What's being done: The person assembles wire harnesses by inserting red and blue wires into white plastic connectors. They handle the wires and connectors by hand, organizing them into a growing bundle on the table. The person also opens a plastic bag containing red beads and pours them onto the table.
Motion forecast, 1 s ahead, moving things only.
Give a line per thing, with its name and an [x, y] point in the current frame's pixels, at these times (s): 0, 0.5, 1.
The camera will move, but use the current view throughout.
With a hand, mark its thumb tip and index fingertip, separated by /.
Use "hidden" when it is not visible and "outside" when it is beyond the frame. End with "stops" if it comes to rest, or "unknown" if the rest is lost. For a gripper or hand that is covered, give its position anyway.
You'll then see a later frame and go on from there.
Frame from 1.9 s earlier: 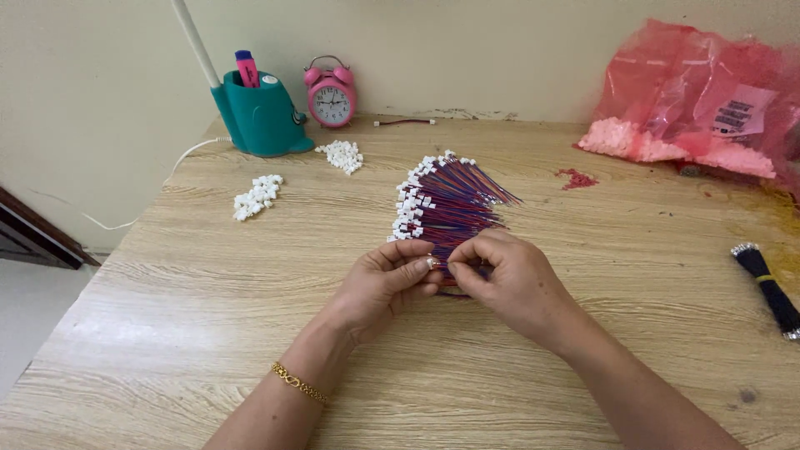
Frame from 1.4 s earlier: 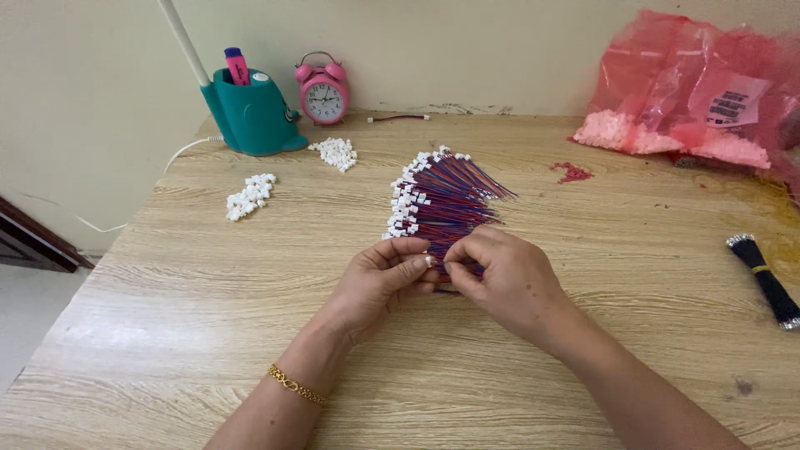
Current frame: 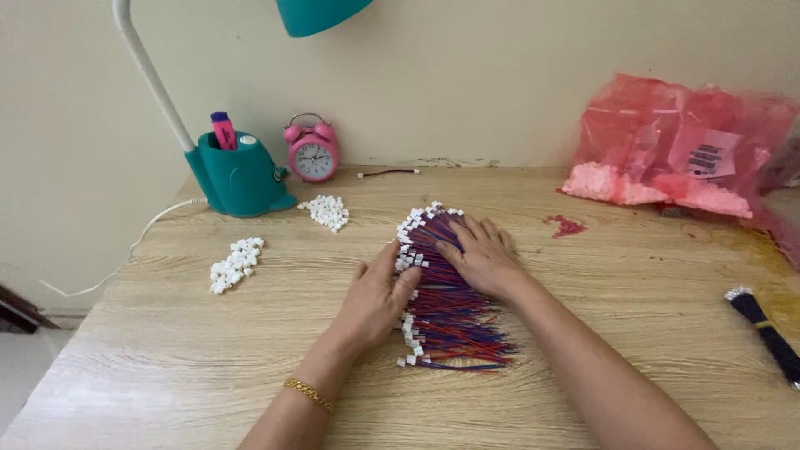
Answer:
bundle of red and blue wires with white connectors: [450, 297] [453, 326] [448, 386]
left hand: [423, 264]/[404, 240] [388, 259]/[380, 240] [422, 299]/[416, 260]
right hand: [435, 238]/[450, 223] [448, 278]/[456, 256] [444, 349]/[450, 309]

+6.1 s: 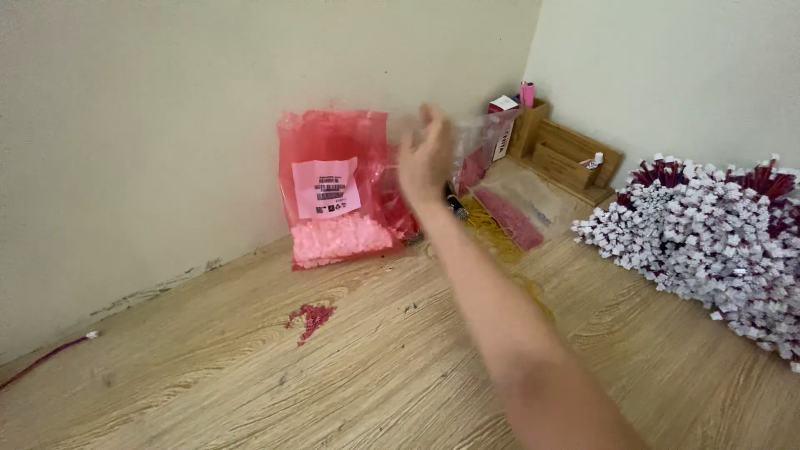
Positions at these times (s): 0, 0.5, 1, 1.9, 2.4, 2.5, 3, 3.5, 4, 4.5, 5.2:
clear plastic bag of red beads: [472, 153] [499, 130] [405, 239] outside outside outside [394, 420] [379, 440] outside outside outside
heap of red beads: hidden hidden [421, 265] outside outside outside [445, 361] [426, 368] [381, 440] outside outside
right hand: [408, 126]/[419, 107] [467, 152]/[477, 133] [471, 187]/[461, 166] outside outside outside [417, 430]/[412, 378] [400, 431]/[395, 388] [395, 449]/[377, 396] [400, 442]/[377, 425] [403, 424]/[379, 421]

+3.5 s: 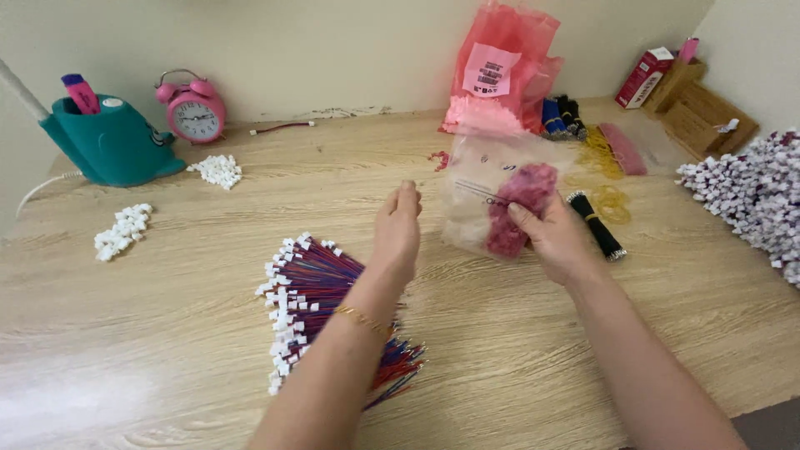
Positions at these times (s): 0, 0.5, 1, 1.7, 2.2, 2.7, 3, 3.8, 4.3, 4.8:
clear plastic bag of red beads: [502, 194] [480, 199] [483, 200] [482, 197] [492, 191] [482, 201] [486, 195] [517, 191] [513, 171] [529, 159]
heap of red beads: [521, 209] [478, 235] [465, 239] [449, 253] stops
left hand: [411, 183]/[417, 186] [413, 188]/[453, 195] [413, 183]/[447, 208] [410, 189]/[445, 205] [436, 217]/[450, 194] [442, 204]/[446, 209] [445, 203]/[449, 212] [441, 186]/[454, 191] [519, 186]/[503, 155] [542, 147]/[539, 148]
right hand: [506, 211]/[511, 188] [506, 208]/[506, 177] [514, 199]/[503, 187] [520, 189]/[506, 183] [525, 189]/[511, 181] [514, 206]/[510, 195] [520, 191]/[514, 183] [545, 192]/[541, 189] [540, 188]/[525, 198] [481, 209]/[542, 155]

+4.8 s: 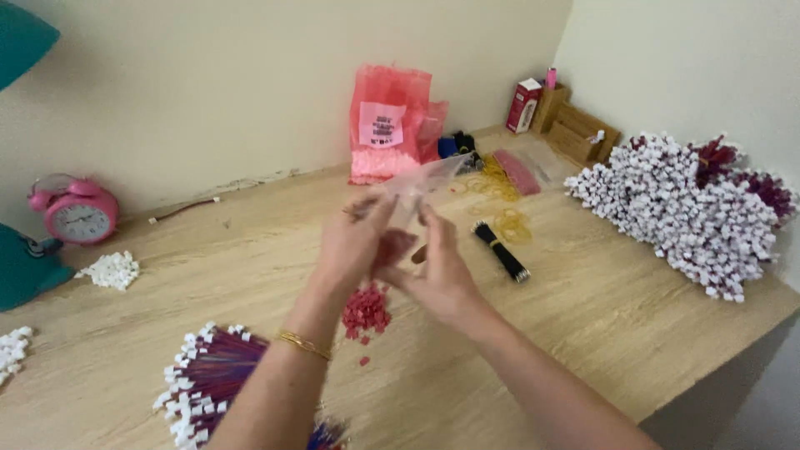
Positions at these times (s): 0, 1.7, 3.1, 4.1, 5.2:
clear plastic bag of red beads: [410, 212] [433, 135] stops
red and blue wire pair with white connector: hidden hidden hidden [257, 336] [242, 315]
left hand: [409, 205]/[410, 204] [212, 379]/[214, 356] [223, 359]/[233, 343] [246, 344]/[248, 337] [200, 313]/[201, 300]
right hand: [371, 271]/[424, 206] [478, 100]/[474, 94] [329, 289]/[323, 280] [264, 361]/[266, 358] [326, 258]/[333, 259]

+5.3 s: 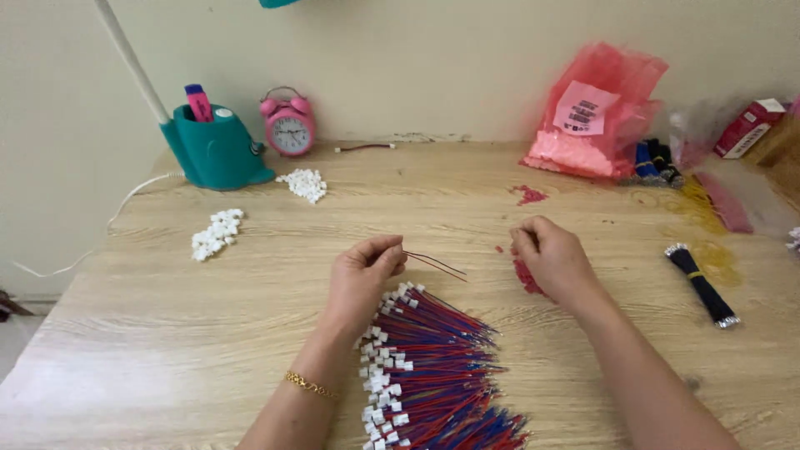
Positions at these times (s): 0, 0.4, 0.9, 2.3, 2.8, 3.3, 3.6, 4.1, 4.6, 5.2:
red and blue wire pair with white connector: [429, 260] [433, 251] [418, 248] [422, 254] [428, 249] [423, 250] [424, 251] [426, 258] [424, 262] [426, 275]
left hand: [401, 250]/[402, 239] [404, 254]/[403, 239] [401, 249]/[403, 240] [409, 255]/[411, 244] [403, 250]/[407, 242] [405, 252]/[404, 239] [408, 252]/[405, 238] [415, 257]/[412, 239] [415, 259]/[411, 238] [421, 273]/[419, 243]
right hand: [516, 234]/[517, 233] [503, 239]/[499, 237] [423, 252]/[417, 247] [427, 256]/[427, 246] [445, 244]/[444, 230] [431, 263]/[424, 243] [425, 258]/[420, 247] [422, 259]/[416, 253] [420, 261]/[414, 255] [423, 273]/[419, 273]

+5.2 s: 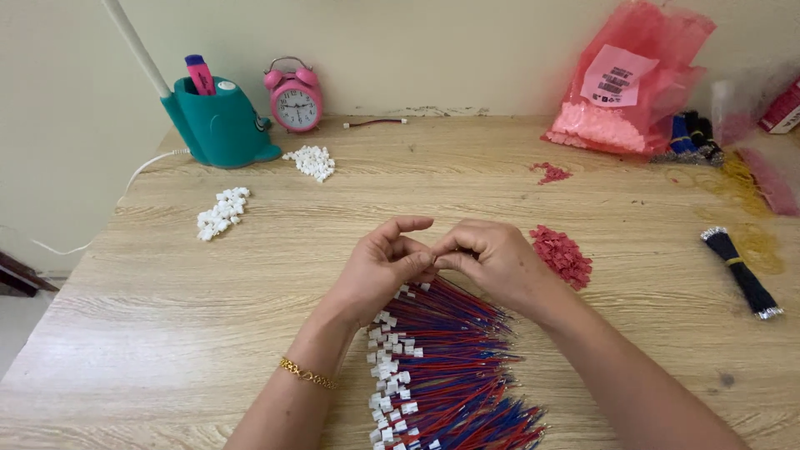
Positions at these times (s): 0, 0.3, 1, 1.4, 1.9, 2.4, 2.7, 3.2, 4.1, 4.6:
red and blue wire pair with white connector: [436, 257] [438, 257] [438, 254] [437, 249] [436, 245] [437, 250] [437, 252] [437, 254] [437, 235] [455, 240]
left hand: [431, 256]/[430, 224] [431, 253]/[430, 221] [431, 252]/[426, 222] [429, 247]/[423, 216] [426, 243]/[420, 216] [430, 247]/[423, 218] [431, 251]/[424, 220] [432, 252]/[427, 221] [422, 240]/[423, 216] [436, 276]/[435, 271]
right hand: [433, 256]/[429, 256] [438, 256]/[432, 256] [436, 257]/[433, 253] [433, 257]/[432, 247] [434, 254]/[434, 242] [437, 251]/[433, 245] [436, 254]/[433, 249] [438, 258]/[435, 254] [437, 240]/[434, 236] [470, 219]/[459, 208]

